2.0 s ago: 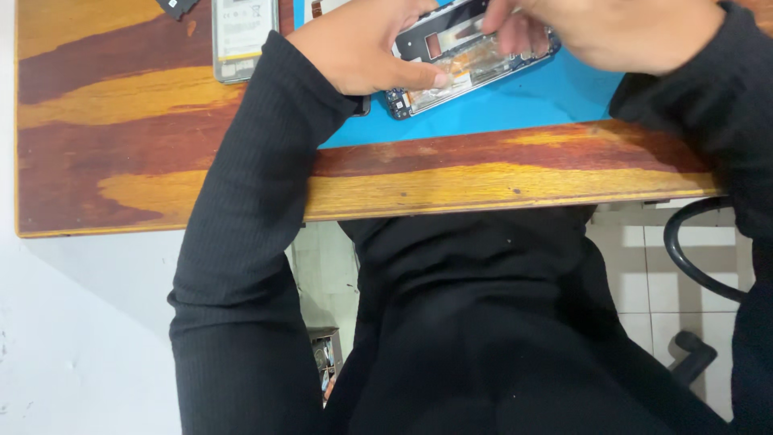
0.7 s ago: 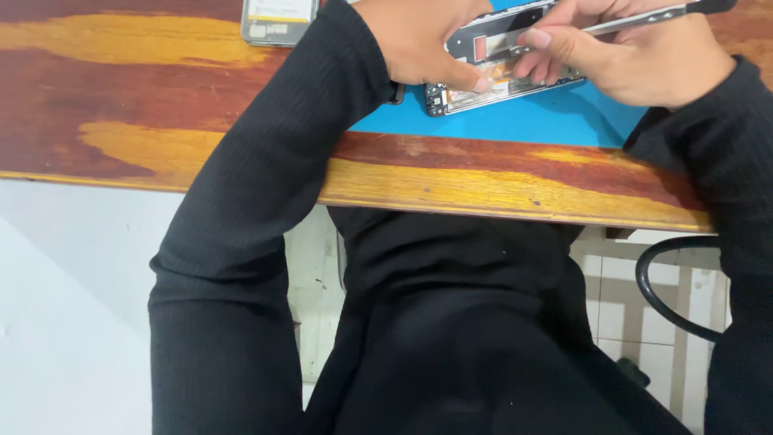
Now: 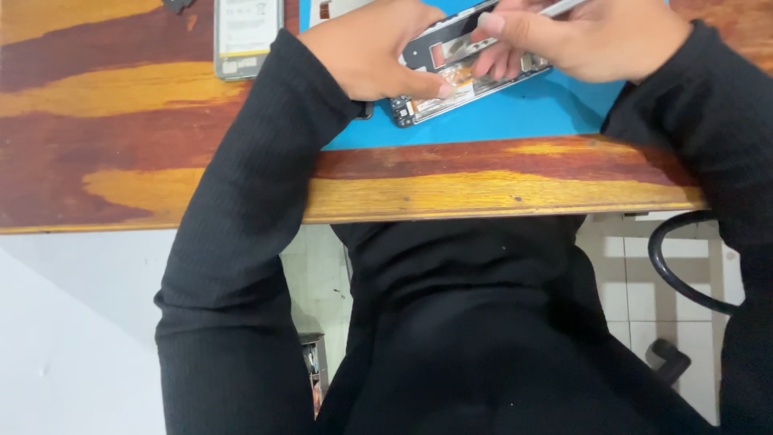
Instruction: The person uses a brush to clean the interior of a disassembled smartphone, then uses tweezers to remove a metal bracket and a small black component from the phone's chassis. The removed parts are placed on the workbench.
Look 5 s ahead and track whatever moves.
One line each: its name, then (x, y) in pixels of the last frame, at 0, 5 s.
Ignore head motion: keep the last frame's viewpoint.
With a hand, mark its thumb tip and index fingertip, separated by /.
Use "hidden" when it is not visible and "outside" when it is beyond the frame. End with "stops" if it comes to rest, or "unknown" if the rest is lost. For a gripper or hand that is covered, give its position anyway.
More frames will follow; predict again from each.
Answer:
disassembled smartphone chassis: (490, 53) (508, 28)
flat metal pry tool: (531, 19) outside
left hand: (450, 89)/(437, 51) (481, 76)/(488, 70)
right hand: (491, 35)/(483, 45) outside

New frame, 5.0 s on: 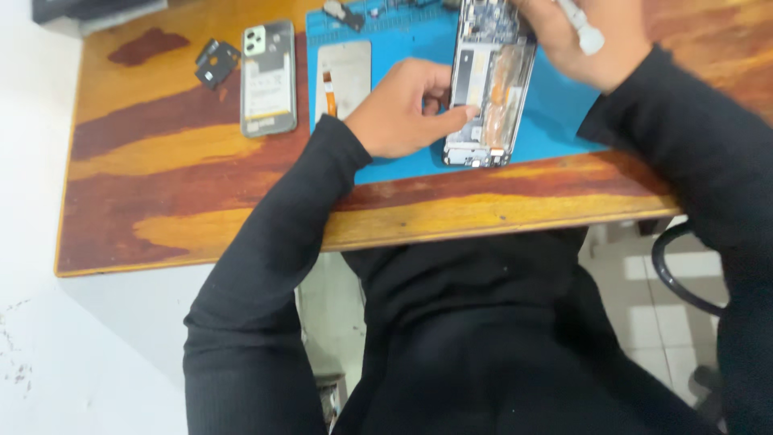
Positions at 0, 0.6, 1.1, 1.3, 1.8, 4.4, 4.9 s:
disassembled smartphone chassis: (490, 73) (494, 38) (499, 34) (495, 37) (500, 37) (503, 48) (496, 38)
flat metal pry tool: (570, 12) outside outside outside outside hidden outside
left hand: (470, 115)/(476, 109) (483, 68)/(486, 50) (468, 80)/(471, 66) (466, 76)/(471, 64) (475, 76)/(480, 67) (468, 90)/(469, 80) (462, 84)/(463, 73)
right hand: outside/(526, 7) outside outside stops

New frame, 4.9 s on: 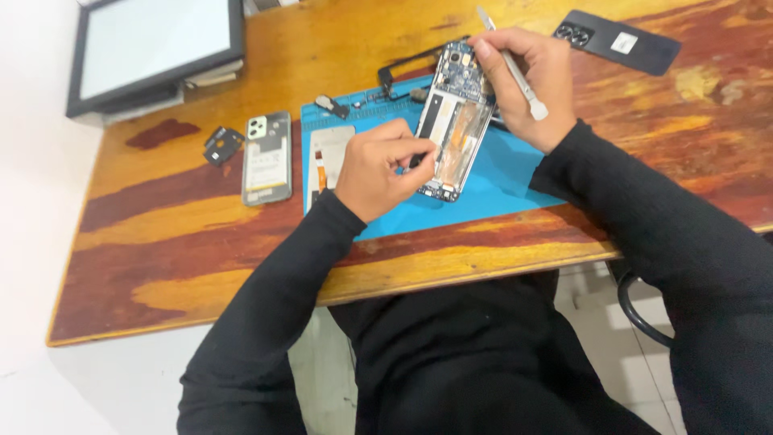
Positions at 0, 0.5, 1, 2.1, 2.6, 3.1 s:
disassembled smartphone chassis: (457, 121) (456, 121) (454, 119) (440, 153) stops
flat metal pry tool: (513, 68) (513, 62) (513, 62) (467, 98) (468, 98) (478, 93)
left hand: (433, 157)/(433, 148) (424, 150)/(425, 143) (406, 118)/(412, 109) (415, 121)/(389, 125) (430, 131)/(404, 123) (438, 136)/(407, 140)
right hand: (480, 46)/(473, 45) (480, 41)/(474, 38) (478, 43)/(473, 41) (431, 121)/(426, 107) (436, 140)/(446, 128) (451, 131)/(456, 123)

